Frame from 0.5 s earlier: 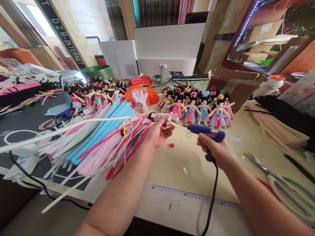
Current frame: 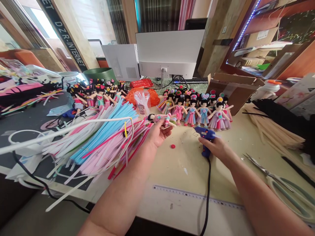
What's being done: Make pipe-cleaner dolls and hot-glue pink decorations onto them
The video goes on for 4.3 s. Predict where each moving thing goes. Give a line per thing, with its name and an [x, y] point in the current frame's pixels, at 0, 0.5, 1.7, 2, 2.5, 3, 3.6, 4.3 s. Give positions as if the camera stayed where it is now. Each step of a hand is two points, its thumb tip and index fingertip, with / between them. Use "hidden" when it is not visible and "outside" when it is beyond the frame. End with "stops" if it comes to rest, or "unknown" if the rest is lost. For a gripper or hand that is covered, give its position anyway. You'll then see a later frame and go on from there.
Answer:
small round pink decoration: [173, 146] [173, 146] [182, 136] [183, 137] [184, 136] [185, 136] [187, 135] [182, 141]
left hand: [165, 117]/[167, 122] [164, 116]/[165, 121] [170, 118]/[169, 123] [170, 118]/[171, 122] [172, 119]/[172, 123] [173, 120]/[173, 123] [175, 120]/[174, 123] [172, 118]/[171, 121]
right hand: [198, 138]/[201, 141] [198, 141]/[197, 141] [183, 135]/[183, 137] [182, 136]/[183, 136] [182, 137]/[186, 138] [182, 138]/[185, 137] [182, 137]/[187, 136] [180, 143]/[180, 142]

